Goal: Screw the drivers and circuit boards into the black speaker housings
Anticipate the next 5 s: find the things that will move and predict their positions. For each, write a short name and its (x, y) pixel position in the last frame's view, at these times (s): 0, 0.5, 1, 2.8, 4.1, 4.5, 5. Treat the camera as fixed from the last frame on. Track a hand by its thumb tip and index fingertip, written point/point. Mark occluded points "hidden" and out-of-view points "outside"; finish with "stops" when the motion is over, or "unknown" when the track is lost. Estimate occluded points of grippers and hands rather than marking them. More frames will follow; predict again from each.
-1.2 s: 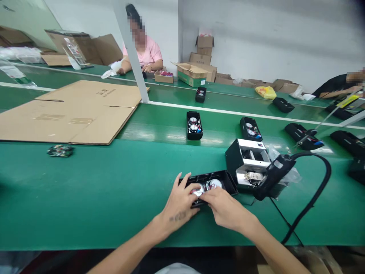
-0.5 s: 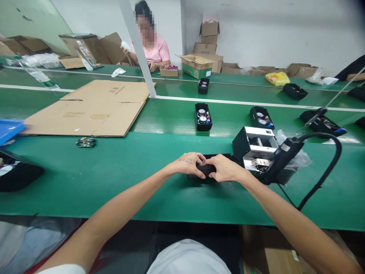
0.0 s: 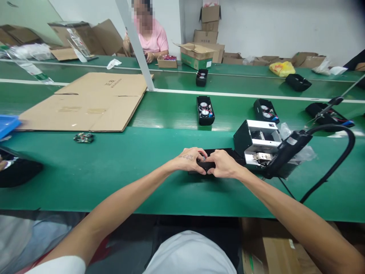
black speaker housing with two drivers: (211, 161) (216, 168) (218, 167) (209, 173) (215, 172) stops
black corded electric screwdriver: (287, 153) (285, 154) (290, 159) hidden (325, 167) (291, 171) (305, 177)
left hand: (206, 175)/(201, 170) (203, 181)/(202, 178) (202, 181)/(201, 178) (206, 187)/(209, 181) (218, 189)/(212, 186) stops
right hand: (209, 171)/(205, 167) (281, 151)/(294, 146) (274, 155)/(280, 155) unknown

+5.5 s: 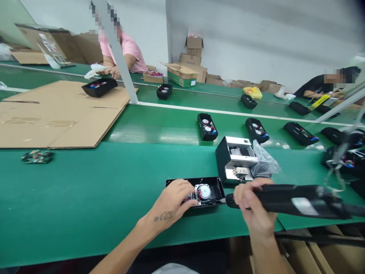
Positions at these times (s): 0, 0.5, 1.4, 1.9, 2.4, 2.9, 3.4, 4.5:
black speaker housing with two drivers: (196, 193) (192, 180) (170, 124) stops
black speaker housing with two drivers: (60, 185) (60, 185) (60, 185) (60, 185) (140, 190) (188, 205) (190, 198) (189, 198)
black corded electric screwdriver: (282, 200) (256, 171) stops
left hand: (196, 200)/(195, 193) (180, 165)/(181, 162) (156, 166)/(155, 163) (61, 178)/(59, 168) (132, 188)/(130, 173) (151, 187)/(156, 182) (168, 186)/(175, 188) (175, 214)/(178, 208)

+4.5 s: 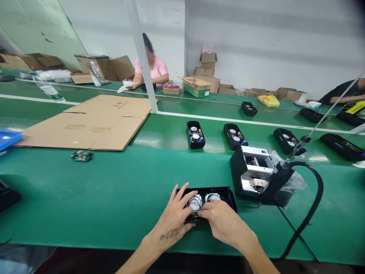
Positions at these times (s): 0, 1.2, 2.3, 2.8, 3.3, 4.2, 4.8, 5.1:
black corded electric screwdriver: (276, 182) (276, 182) (276, 182) (287, 193) (300, 175) (266, 195) (341, 175) (285, 193)
left hand: (190, 220)/(194, 214) (195, 215)/(193, 206) (198, 211)/(192, 204) (195, 217)/(192, 212) (198, 218)/(195, 213) stops
right hand: (210, 215)/(196, 220) (200, 209)/(196, 202) (204, 203)/(197, 193) (265, 187)/(270, 186) (270, 169)/(282, 169) (234, 193)/(244, 180) (302, 156)/(320, 152) (268, 183)/(277, 183)

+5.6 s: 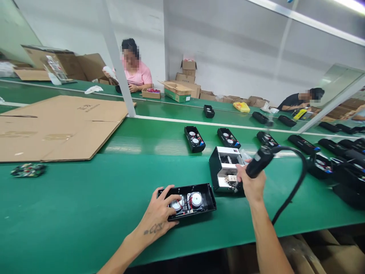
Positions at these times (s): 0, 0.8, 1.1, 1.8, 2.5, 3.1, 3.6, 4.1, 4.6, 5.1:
black corded electric screwdriver: (255, 167) (239, 187) (231, 190) (225, 198) (265, 170) (216, 185) (201, 190) (218, 188) (238, 184) (280, 174)
left hand: (178, 223)/(174, 219) (178, 222)/(175, 219) (178, 223)/(176, 220) (179, 224)/(177, 219) (178, 221)/(175, 218) (180, 224)/(179, 218) (181, 220)/(183, 212) (180, 221)/(181, 215) (179, 224)/(176, 220) (179, 222)/(176, 218)
right hand: (236, 166)/(244, 165) (215, 188)/(222, 179) (207, 192)/(214, 185) (199, 199)/(207, 193) (245, 162)/(255, 164) (192, 191)/(198, 180) (175, 198)/(183, 189) unknown

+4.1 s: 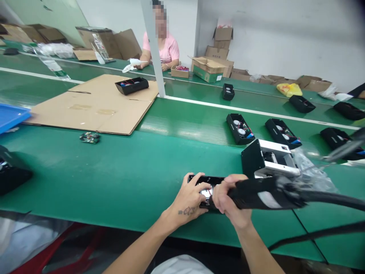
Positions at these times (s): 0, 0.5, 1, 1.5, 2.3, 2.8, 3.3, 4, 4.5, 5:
black corded electric screwdriver: (283, 199) (330, 208) outside (337, 198) (293, 201) outside (344, 178) (273, 198) (248, 196) (244, 204)

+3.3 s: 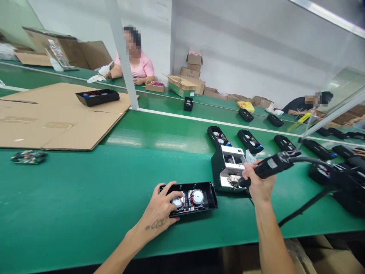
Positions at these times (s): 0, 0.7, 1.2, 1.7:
black corded electric screwdriver: (267, 168) (219, 189) (205, 193) (201, 200)
left hand: (178, 218)/(175, 215) (179, 219)/(179, 213) (181, 215)/(184, 207) (180, 214)/(184, 207)
right hand: (242, 165)/(250, 166) (191, 192)/(197, 186) (176, 198)/(184, 193) (180, 203)/(188, 195)

